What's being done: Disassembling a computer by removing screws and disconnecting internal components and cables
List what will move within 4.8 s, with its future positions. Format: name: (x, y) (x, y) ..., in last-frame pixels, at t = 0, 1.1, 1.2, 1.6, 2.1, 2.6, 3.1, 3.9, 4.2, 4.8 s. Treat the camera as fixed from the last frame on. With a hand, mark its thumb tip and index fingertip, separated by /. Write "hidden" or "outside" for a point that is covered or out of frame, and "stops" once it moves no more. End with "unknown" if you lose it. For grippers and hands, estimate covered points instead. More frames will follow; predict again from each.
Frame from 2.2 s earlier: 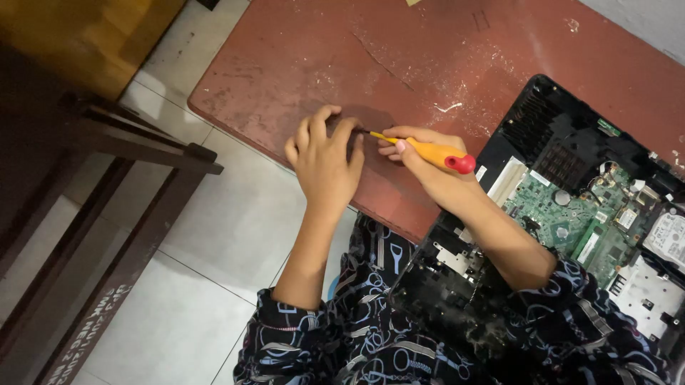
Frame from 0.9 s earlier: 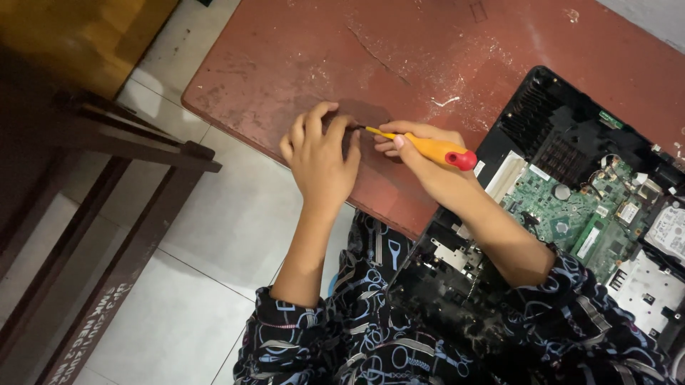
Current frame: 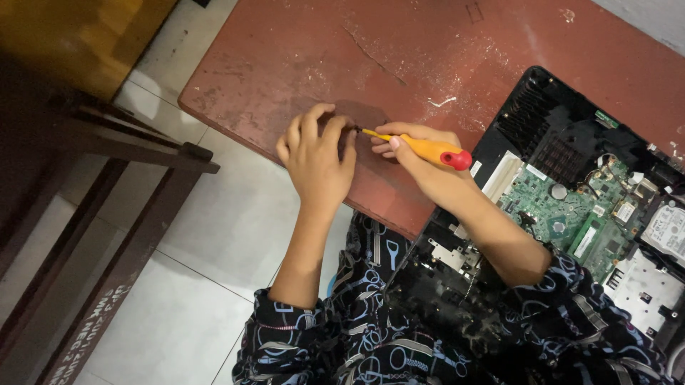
yellow screwdriver with red cap: (422, 149) (421, 148) (423, 149) (500, 157) outside outside outside outside outside outside
left hand: (352, 132)/(346, 125) (348, 133)/(347, 123) (347, 133)/(347, 122) (338, 136)/(338, 122) (630, 177)/(653, 166) (658, 227)/outside (682, 227)/outside (680, 226)/outside (681, 229)/outside outside
right hand: (391, 140)/(374, 131) (391, 141)/(375, 130) (393, 143)/(379, 131) (446, 151)/(447, 123) outside outside outside outside outside outside

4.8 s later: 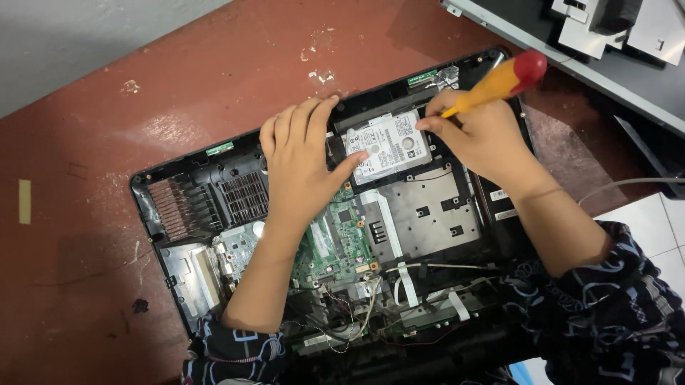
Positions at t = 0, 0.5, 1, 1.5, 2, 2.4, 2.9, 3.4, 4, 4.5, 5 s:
yellow screwdriver with red cap: (486, 90) (464, 68) (451, 90) (457, 94) (449, 90) (449, 80) (455, 92) (447, 72) (436, 69) (428, 71) (454, 79)
left hand: (370, 152)/(334, 100) (374, 154)/(335, 100) (473, 108)/(459, 85) (444, 96)/(458, 73) (437, 97)/(456, 84) (442, 103)/(448, 82) (453, 104)/(457, 92) (439, 83)/(457, 74) (436, 86)/(453, 82) (441, 92)/(450, 86) (446, 106)/(458, 86)
right hand: (422, 122)/(429, 120) (429, 115)/(431, 115) (430, 120)/(431, 115) (424, 125)/(446, 126) (427, 121)/(436, 106) (429, 116)/(435, 113) (428, 117)/(436, 109) (435, 111)/(439, 115) (431, 112)/(436, 108) (436, 118)/(434, 110) (431, 121)/(438, 113)

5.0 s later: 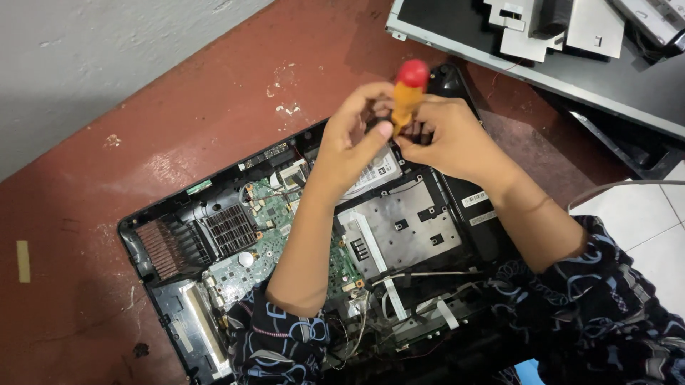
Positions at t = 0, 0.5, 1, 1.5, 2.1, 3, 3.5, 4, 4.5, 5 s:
yellow screwdriver with red cap: (407, 98) (410, 102) (401, 100) (412, 102) (411, 107) (388, 100) (403, 96) (420, 107) (420, 101) (414, 102)
left hand: (399, 126)/(408, 106) (395, 115)/(411, 106) (388, 109)/(412, 107) (402, 123)/(404, 114) (414, 137)/(408, 107) (404, 122)/(407, 101) (399, 121)/(402, 81) (406, 118)/(421, 112) (417, 134)/(413, 105) (407, 124)/(419, 94)
right hand: (396, 138)/(401, 130) (399, 143)/(407, 138) (397, 137)/(401, 137) (402, 142)/(413, 141) (399, 136)/(411, 145) (392, 137)/(403, 138) (399, 131)/(401, 127) (403, 139)/(404, 127) (398, 132)/(403, 136) (402, 138)/(403, 133)

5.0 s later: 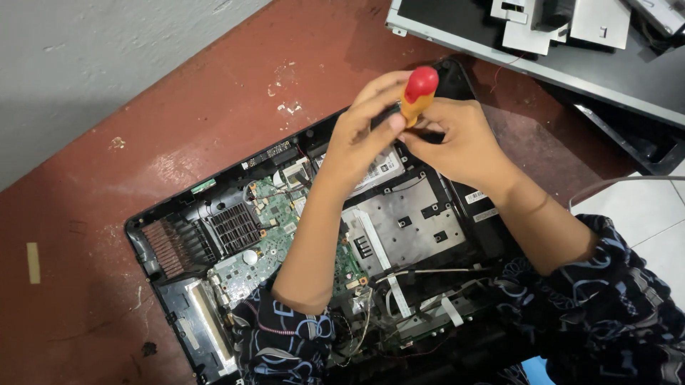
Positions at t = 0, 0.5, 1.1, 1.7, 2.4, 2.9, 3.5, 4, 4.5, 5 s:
yellow screwdriver with red cap: (415, 98) (409, 94) (421, 87) (415, 102) (412, 93) (415, 89) (421, 87) (407, 91) (411, 112) (408, 103)
left hand: (408, 120)/(420, 90) (405, 114)/(411, 97) (411, 119)/(418, 89) (397, 105)/(423, 105) (406, 112)/(413, 101) (417, 119)/(404, 95) (416, 112)/(409, 101) (398, 99)/(423, 100) (431, 135)/(405, 108) (410, 118)/(412, 104)
right hand: (404, 134)/(405, 129) (402, 134)/(411, 137) (403, 127)/(415, 135) (402, 129)/(417, 138) (396, 133)/(399, 127) (400, 121)/(409, 134) (404, 123)/(411, 129) (402, 129)/(406, 126) (404, 138)/(411, 135) (403, 139)/(414, 141)

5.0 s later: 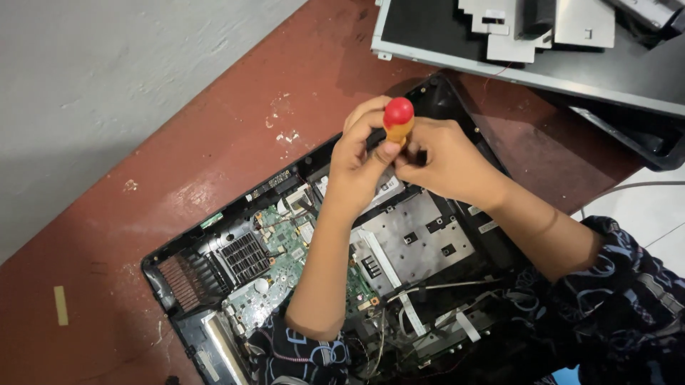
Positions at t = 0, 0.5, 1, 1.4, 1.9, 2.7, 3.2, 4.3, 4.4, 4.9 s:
yellow screwdriver with red cap: (398, 124) (401, 136) (401, 128) (399, 118) (392, 120) hidden hidden (409, 125) (402, 132) (395, 143)
left hand: (399, 140)/(400, 126) (388, 134)/(414, 132) (390, 136)/(416, 138) (413, 142)/(393, 121) (381, 129)/(406, 121) (392, 139)/(410, 124) (412, 148)/(418, 149) (383, 142)/(413, 122) (393, 142)/(410, 121) (246, 133)/(293, 101)
right hand: (398, 157)/(409, 159) (397, 158)/(413, 162) (395, 153)/(418, 160) (395, 156)/(411, 153) (401, 161)/(409, 148) (425, 125)/(369, 131) (414, 128)/(400, 113) (413, 140)/(394, 142) (412, 145)/(388, 146) (392, 138)/(380, 105)

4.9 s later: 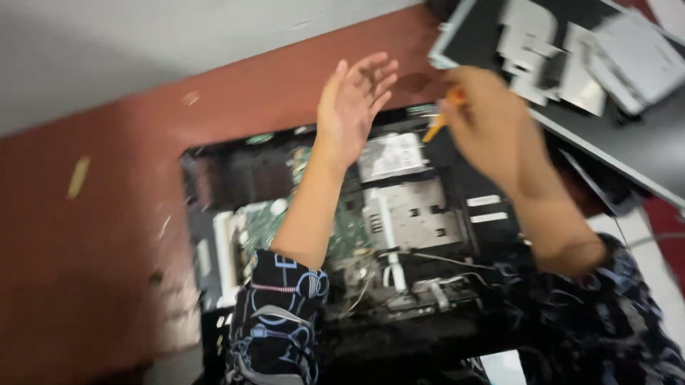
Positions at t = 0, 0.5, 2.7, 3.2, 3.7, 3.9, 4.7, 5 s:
yellow screwdriver with red cap: (447, 110) (280, 128) (510, 194) (515, 185) (542, 197) (522, 147) (496, 128) (479, 132)
left hand: (345, 64)/(383, 58) (202, 347)/(209, 333) (270, 345)/(303, 341) (428, 202)/(432, 192) (414, 188)/(420, 185) (413, 164)/(417, 165) (391, 158)/(402, 137) (392, 169)/(409, 148)
right hand: (447, 105)/(447, 78) (274, 99)/(274, 109) (563, 187)/(520, 179) (571, 172)/(527, 169) (528, 184)/(548, 174) (473, 146)/(482, 137) (443, 143)/(456, 140) (433, 148)/(443, 147)

